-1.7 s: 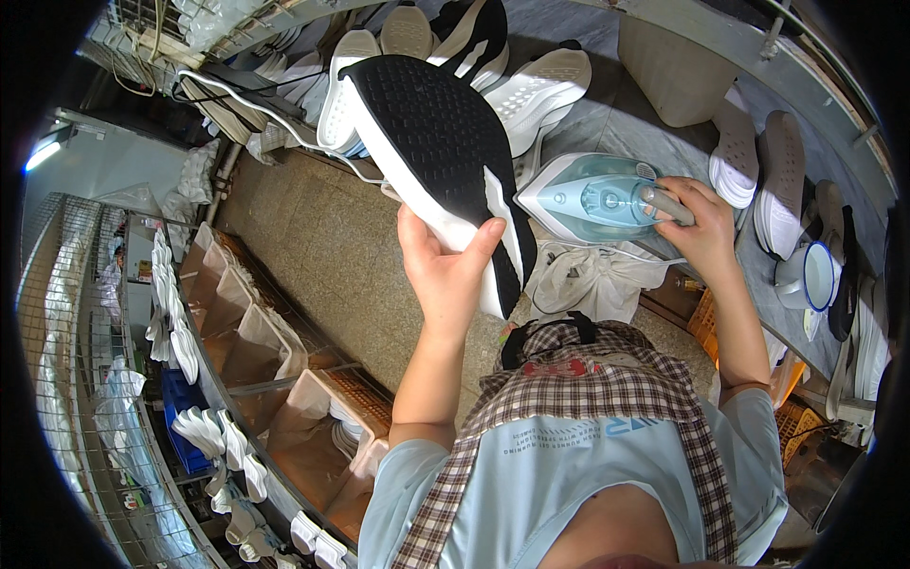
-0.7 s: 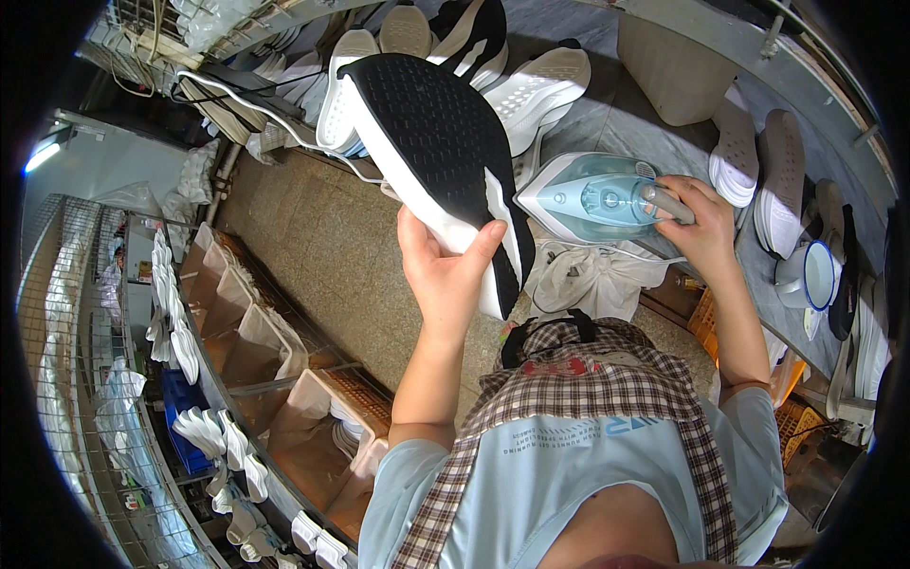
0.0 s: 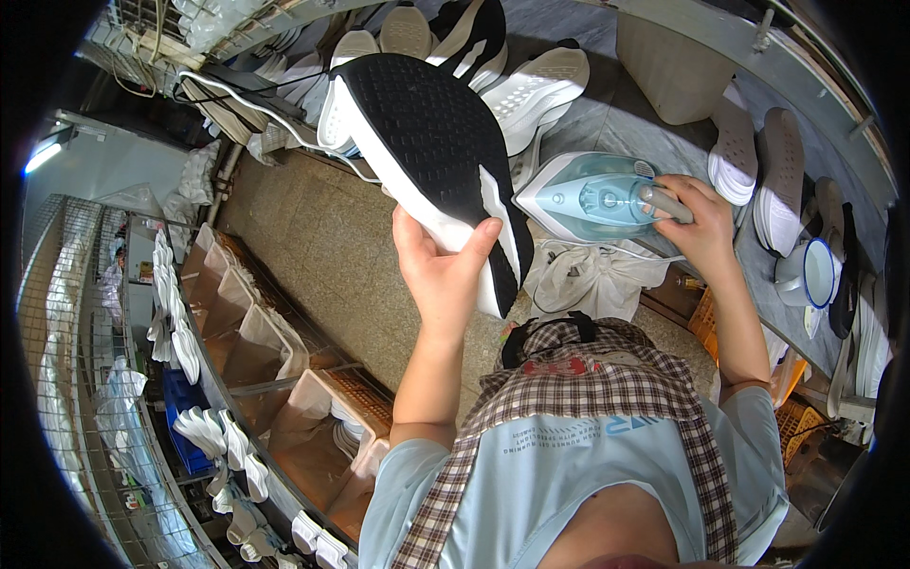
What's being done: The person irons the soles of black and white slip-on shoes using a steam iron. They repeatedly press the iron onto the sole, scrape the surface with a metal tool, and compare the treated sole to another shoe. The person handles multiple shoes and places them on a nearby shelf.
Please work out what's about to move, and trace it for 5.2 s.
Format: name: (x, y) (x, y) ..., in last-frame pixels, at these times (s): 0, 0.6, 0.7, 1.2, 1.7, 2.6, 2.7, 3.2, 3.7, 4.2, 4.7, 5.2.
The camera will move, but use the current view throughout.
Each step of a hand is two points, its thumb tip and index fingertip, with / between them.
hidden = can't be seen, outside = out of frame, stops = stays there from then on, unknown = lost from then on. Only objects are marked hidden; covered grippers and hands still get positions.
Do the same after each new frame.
black and white shoe sole: (442, 172) (439, 194) (443, 197) (453, 208) (444, 218) (453, 233) (452, 234) (449, 233) (469, 236) (457, 234) (440, 217) (444, 209)
blue and white steam iron: (594, 196) (671, 162) (671, 161) (665, 170) (665, 170) (665, 170) (665, 170) (665, 170) (665, 170) (665, 170) (657, 166) (598, 209)
gray metal rod tool: (667, 203) (741, 191) (739, 193) (688, 234) (530, 260) (562, 244) (592, 246) (561, 269) (556, 262) (756, 224) (734, 188) (703, 206)
left hand: (499, 223)/(433, 185) (448, 233)/(414, 187) (452, 237)/(422, 187) (460, 253)/(433, 197) (465, 275)/(428, 208) (451, 283)/(433, 215) (448, 282)/(433, 215) (446, 288)/(433, 215) (467, 288)/(443, 224) (450, 274)/(434, 213) (457, 253)/(418, 206) (465, 237)/(423, 203)
right hand: (662, 218)/(662, 180) (693, 195)/(702, 173) (691, 196)/(699, 177) (675, 260)/(695, 247) (556, 293)/(568, 267) (593, 268)/(573, 269) (614, 270)/(592, 265) (588, 300)/(590, 293) (591, 283)/(586, 278) (708, 209)/(732, 203) (684, 194)/(707, 182) (659, 224)/(678, 197)

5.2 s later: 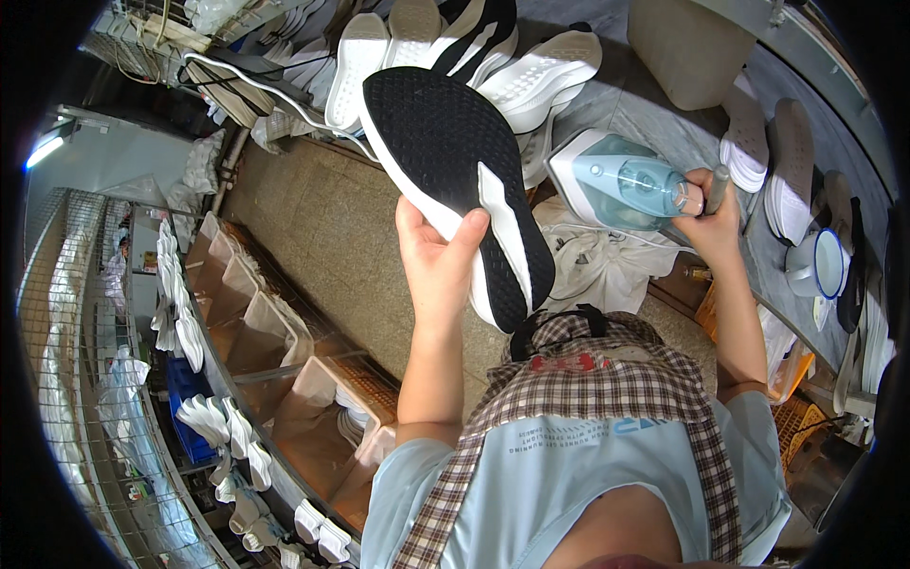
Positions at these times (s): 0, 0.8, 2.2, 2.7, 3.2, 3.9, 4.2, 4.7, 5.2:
blue and white steam iron: (619, 181) (592, 200) stops
gray metal rod tool: (717, 189) (680, 205) stops
left hand: (480, 211)/(436, 177) (479, 217)/(438, 180) (485, 222)/(440, 184) (484, 224)/(440, 186) stops
right hand: (672, 207)/(691, 180) (649, 212)/(677, 194) (645, 213)/(679, 197) (646, 213)/(679, 198) (645, 212)/(679, 197) (648, 211)/(677, 192) (648, 211)/(676, 190) (647, 208)/(681, 194) (646, 208)/(681, 196)

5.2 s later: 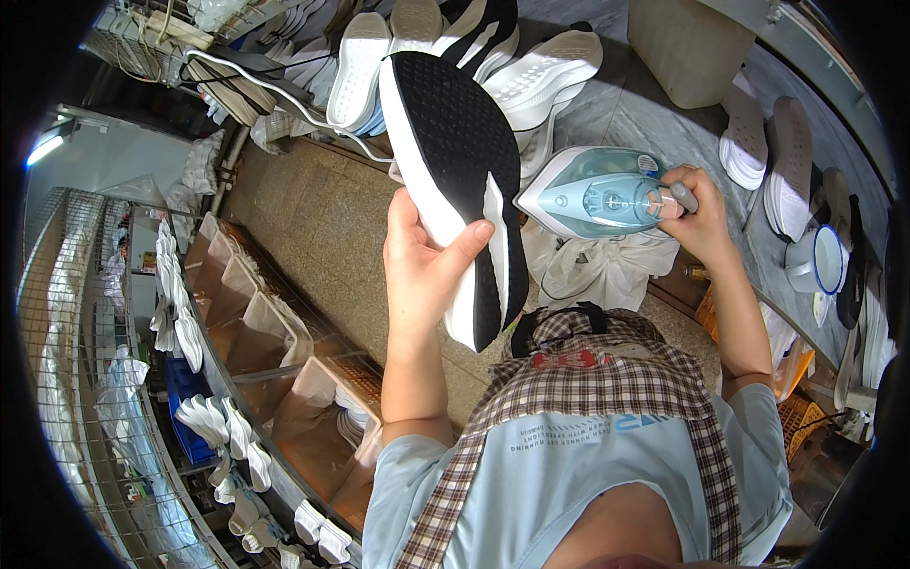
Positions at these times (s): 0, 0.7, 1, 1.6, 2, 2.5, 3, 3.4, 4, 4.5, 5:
black and white shoe sole: (456, 186) (455, 188) (455, 188) (459, 191) (436, 187) (458, 180) (483, 172) (505, 183) (483, 199) (476, 197) (477, 193)
blue and white steam iron: (596, 192) (597, 194) (597, 195) (597, 196) (618, 196) (694, 140) stops
gray metal rod tool: (684, 196) (684, 198) (685, 198) (685, 197) (711, 203) (754, 177) (741, 194) (609, 236) (558, 232) (632, 203) (613, 194)
left hand: (490, 224)/(446, 183) (489, 228)/(443, 186) (488, 227)/(443, 186) (490, 229)/(447, 189) (447, 222)/(407, 177) (454, 226)/(438, 162) (486, 221)/(469, 161) (508, 240)/(489, 172) (490, 264)/(465, 188) (471, 261)/(468, 185) (472, 253)/(465, 180)
right hand: (647, 205)/(682, 192) (650, 205)/(682, 192) (649, 206)/(682, 192) (650, 205)/(679, 192) (665, 199)/(696, 190) (712, 164)/(735, 161) (727, 183)/(737, 189) (631, 263)/(655, 246) (592, 261)/(617, 251) (661, 209)/(634, 213) (640, 239)/(637, 229)

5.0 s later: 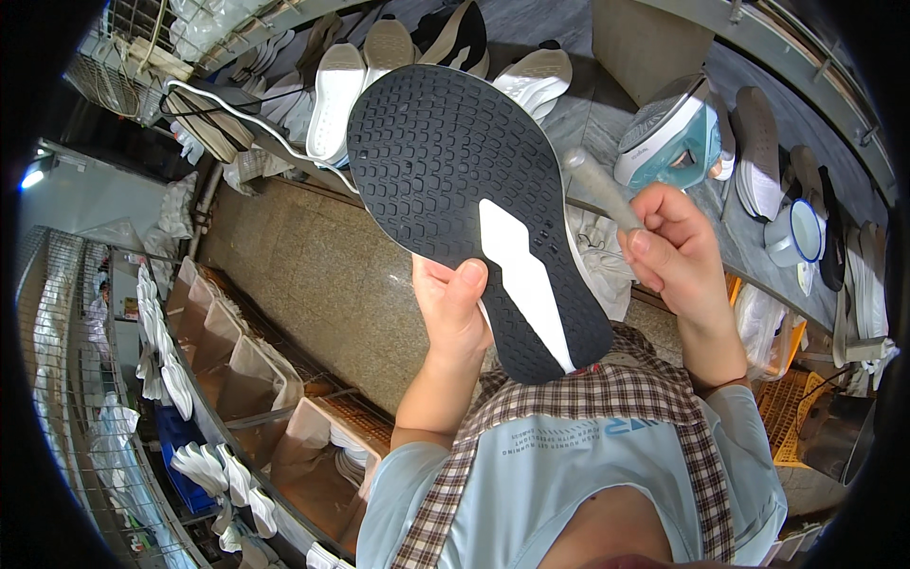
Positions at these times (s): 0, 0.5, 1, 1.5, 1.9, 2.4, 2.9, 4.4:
black and white shoe sole: (476, 208) (482, 209) (484, 212) (493, 207) (482, 199) (467, 198) (455, 197) (453, 188)
blue and white steam iron: (671, 139) (671, 139) (671, 139) (671, 139) (671, 139) (665, 143) (633, 166) (590, 180)
gray metal rod tool: (604, 195) (558, 227) (614, 212) (672, 187) (742, 186) (724, 164) (710, 179) (676, 177)
left hand: (479, 264)/(461, 197) (493, 264)/(458, 197) (479, 261)/(475, 200) (490, 248)/(476, 190) (490, 238)/(458, 186) (486, 228)/(444, 188) (490, 224)/(435, 196) (506, 227)/(452, 208)
right hand: (635, 232)/(630, 225) (599, 249)/(604, 238) (641, 206)/(608, 244) (696, 191)/(663, 214) (698, 180)/(718, 174) (681, 171)/(698, 158) (665, 201)/(688, 181) (634, 198)/(658, 175)

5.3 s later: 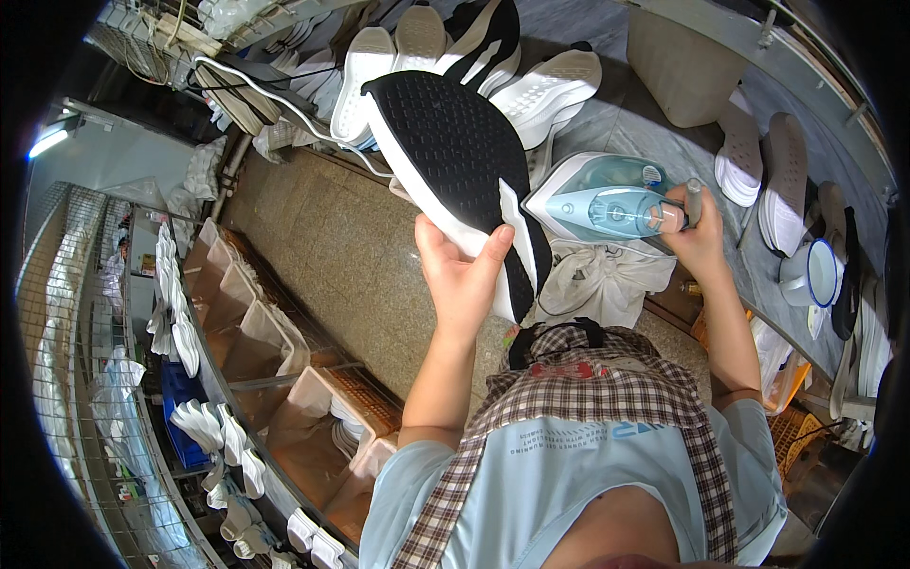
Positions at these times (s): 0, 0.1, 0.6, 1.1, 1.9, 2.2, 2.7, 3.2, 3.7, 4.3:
black and white shoe sole: (461, 185) (461, 185) (449, 203) (472, 207) (489, 220) (477, 228) (475, 231) (487, 234) stops
blue and white steam iron: (601, 198) (602, 198) (653, 172) (686, 162) stops
gray metal rod tool: (694, 202) (694, 200) (732, 193) (743, 195) (565, 272) (553, 268) (552, 254) (590, 248) (583, 272) (570, 268)
left hand: (509, 230)/(460, 205) (510, 230)/(459, 204) (475, 238)/(431, 197) (468, 243)/(457, 191) (503, 273)/(470, 207) (487, 285)/(470, 216) (487, 289)/(462, 216) (473, 280)/(480, 220) (478, 288)/(471, 215) (488, 288)/(463, 220)
right hand: (652, 214)/(677, 195) (648, 216)/(677, 195) (680, 201)/(704, 185) (700, 187)/(716, 179) (579, 301)/(605, 284) (576, 297)/(599, 285) (587, 276)/(602, 274) (621, 242)/(595, 266) (598, 309)/(602, 291) (600, 295)/(609, 285)

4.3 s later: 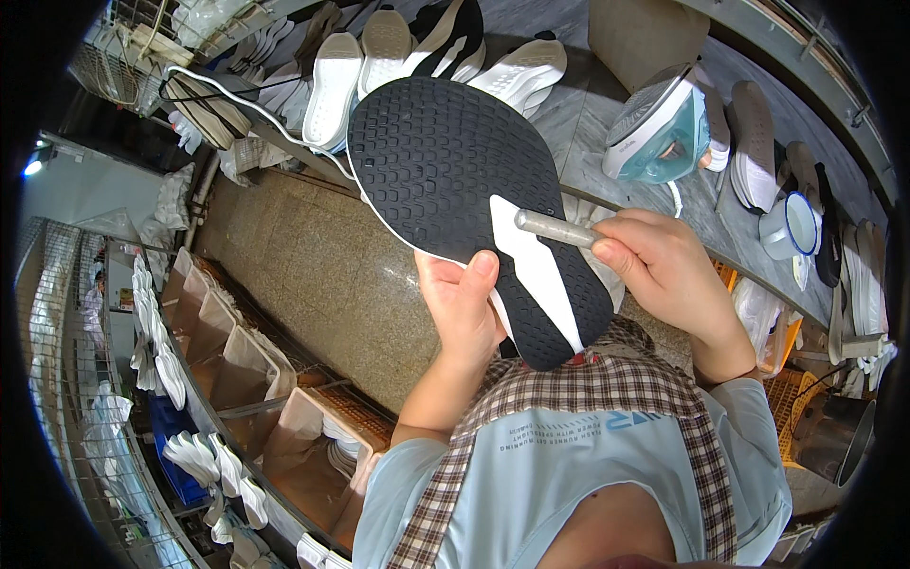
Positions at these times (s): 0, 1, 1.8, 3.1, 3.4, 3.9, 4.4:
black and white shoe sole: (476, 209) (480, 196) (480, 185) (446, 192) (445, 190) (441, 191) (433, 190)
blue and white steam iron: (658, 129) (658, 129) (658, 129) (656, 153) (626, 162) (598, 171) (595, 179)
gray metal rod tool: (563, 230) (623, 213) (728, 186) (725, 173) (721, 177) (694, 183) (691, 185)
left hand: (486, 254)/(451, 195) (489, 241)/(450, 187) (495, 228)/(456, 181) (472, 215)/(426, 189) (477, 214)/(425, 190) (485, 224)/(423, 196) (487, 228)/(418, 200)
right hand: (597, 251)/(603, 244) (646, 207)/(618, 241) (687, 183)/(706, 182) (678, 173)/(697, 168) (670, 172)/(695, 173) (649, 174)/(679, 177) (648, 184)/(668, 169)

